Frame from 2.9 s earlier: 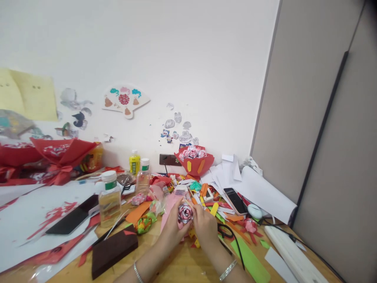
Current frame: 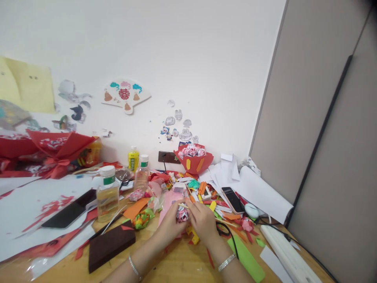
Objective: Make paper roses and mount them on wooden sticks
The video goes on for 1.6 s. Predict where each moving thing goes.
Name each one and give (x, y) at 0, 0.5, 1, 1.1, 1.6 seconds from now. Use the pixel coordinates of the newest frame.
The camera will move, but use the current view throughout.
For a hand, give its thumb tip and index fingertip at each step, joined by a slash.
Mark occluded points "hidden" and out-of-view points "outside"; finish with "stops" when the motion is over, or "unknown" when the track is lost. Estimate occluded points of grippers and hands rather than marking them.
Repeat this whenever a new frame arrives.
thin wooden stick: (190, 196) (193, 198) (220, 196) hidden hidden
right hand: (190, 210)/(186, 203) (198, 204)/(196, 198) (223, 199)/(222, 200) (212, 198)/(210, 196) (187, 211)/(182, 203)

